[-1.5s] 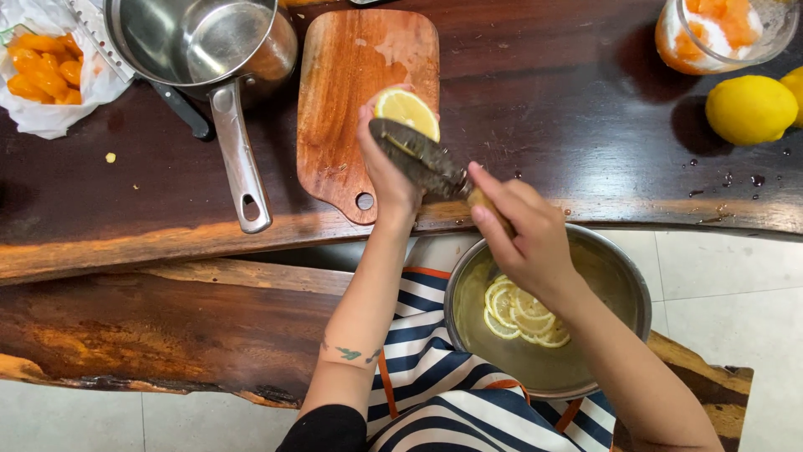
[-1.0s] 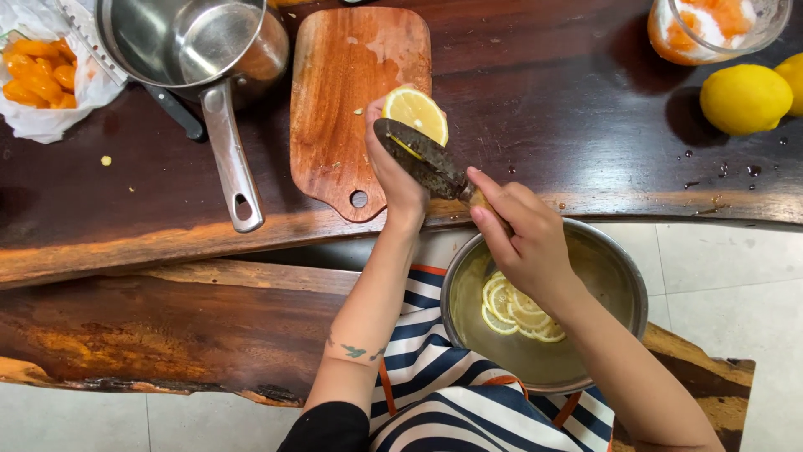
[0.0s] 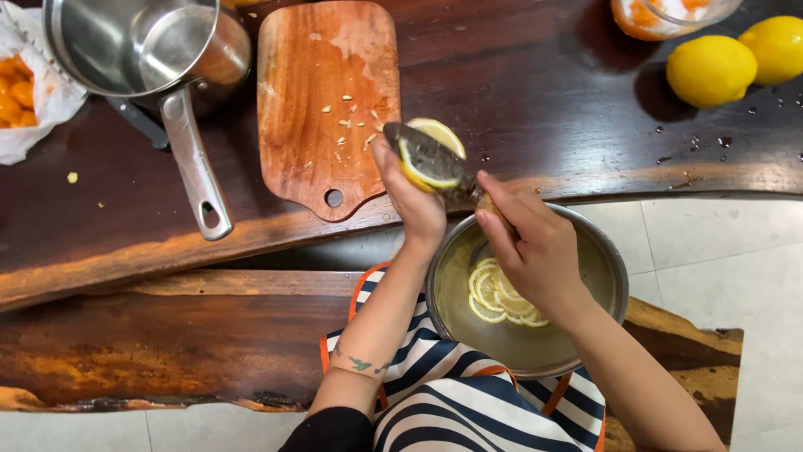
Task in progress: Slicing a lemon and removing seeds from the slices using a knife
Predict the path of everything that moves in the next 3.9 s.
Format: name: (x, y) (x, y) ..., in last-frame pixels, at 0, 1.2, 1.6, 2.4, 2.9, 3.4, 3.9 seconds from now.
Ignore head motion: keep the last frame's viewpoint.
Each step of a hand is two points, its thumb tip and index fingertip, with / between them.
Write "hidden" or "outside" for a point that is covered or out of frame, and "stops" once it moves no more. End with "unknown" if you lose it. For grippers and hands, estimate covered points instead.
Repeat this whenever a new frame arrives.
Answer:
cut lemon half: (432, 151) (459, 174) (471, 174) (525, 238) (508, 220) (515, 224) (526, 239)
wooden-handled peeler knife: (454, 172) (492, 169) (508, 159) (610, 185) (587, 270) (609, 265) (552, 235)
thin lemon slice: hidden (451, 165) (465, 170) (520, 236) (541, 292) (537, 298) (537, 298)
left hand: (385, 154)/(408, 146) (415, 158)/(433, 162) (427, 156)/(450, 157) (504, 204)/(528, 209) (479, 189)/(512, 196) (488, 192)/(522, 191) (502, 198)/(523, 207)
right hand: (481, 212)/(475, 177) (502, 204)/(507, 168) (524, 197)/(530, 162) (557, 231)/(574, 227) (574, 307)/(592, 286) (558, 293)/(586, 268) (534, 267)/(556, 250)

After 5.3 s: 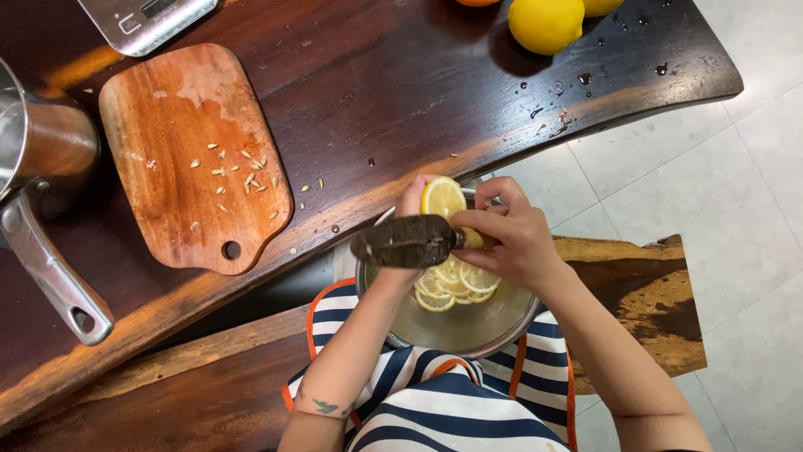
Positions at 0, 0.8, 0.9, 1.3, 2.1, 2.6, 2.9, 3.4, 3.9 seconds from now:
cut lemon half: (443, 201) (436, 196) (427, 197) (418, 198) (284, 193) (171, 195) (174, 194) (237, 172) (258, 177)
wooden-handled peeler knife: (429, 240) (451, 240) (485, 211) (452, 186) (239, 177) (184, 161) (217, 194) (271, 212) (280, 210)
left hand: (422, 172)/(442, 172) (416, 163)/(436, 161) (399, 165)/(429, 164) (385, 177)/(419, 166) (239, 194)/(244, 154) (111, 202)/(136, 170) (118, 197)/(156, 153) (179, 192)/(197, 158) (217, 215)/(199, 186)
right hand: (453, 241)/(457, 226) (466, 243)/(472, 219) (473, 235)/(493, 215) (433, 232)/(444, 208) (286, 232)/(292, 195) (222, 205)/(227, 189) (251, 226)/(246, 195) (318, 226)/(301, 206) (325, 230)/(316, 208)

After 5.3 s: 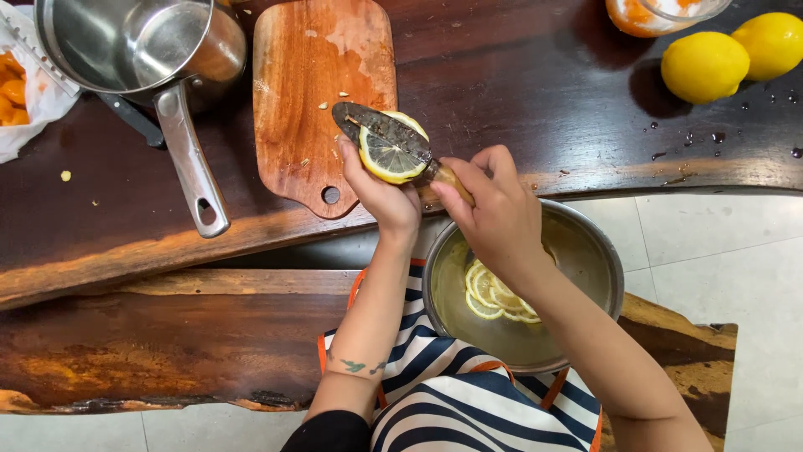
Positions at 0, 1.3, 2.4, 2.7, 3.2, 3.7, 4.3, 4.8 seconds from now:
cut lemon half: (395, 144) (453, 160) (497, 183) (508, 198) (531, 262) (529, 264) (484, 202) (498, 126)
wooden-handled peeler knife: (412, 151) (484, 152) (531, 171) (542, 186) (591, 219) (579, 233) (568, 227) (544, 128)
thin lemon slice: (393, 153) (445, 157) (488, 177) (498, 191) (526, 266) (520, 274) (533, 288) (533, 288)
left hand: (348, 140)/(364, 126) (406, 147)/(428, 145) (470, 163)/(484, 157) (482, 178)/(498, 175) (546, 254)/(544, 239) (553, 272)/(538, 243) (495, 209)/(483, 174) (518, 117)/(491, 104)
right hand: (436, 185)/(446, 165) (501, 188)/(514, 170) (545, 214)/(563, 197) (555, 227)/(572, 214) (555, 255)/(566, 237) (557, 272)/(566, 267) (582, 269)/(597, 247) (564, 159)/(583, 133)

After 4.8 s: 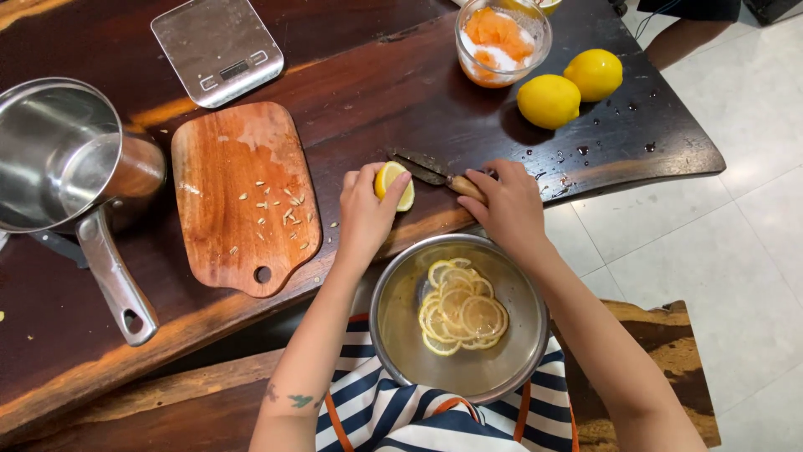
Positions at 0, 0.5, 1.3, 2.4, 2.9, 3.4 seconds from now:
wooden-handled peeler knife: (440, 177) (460, 189) stops
left hand: (407, 177)/(386, 169) (415, 194)/(389, 148) (509, 124)/(507, 84) outside outside outside
right hand: (463, 199)/(470, 175) (578, 236)/(587, 222) (525, 285)/(512, 288) outside outside outside

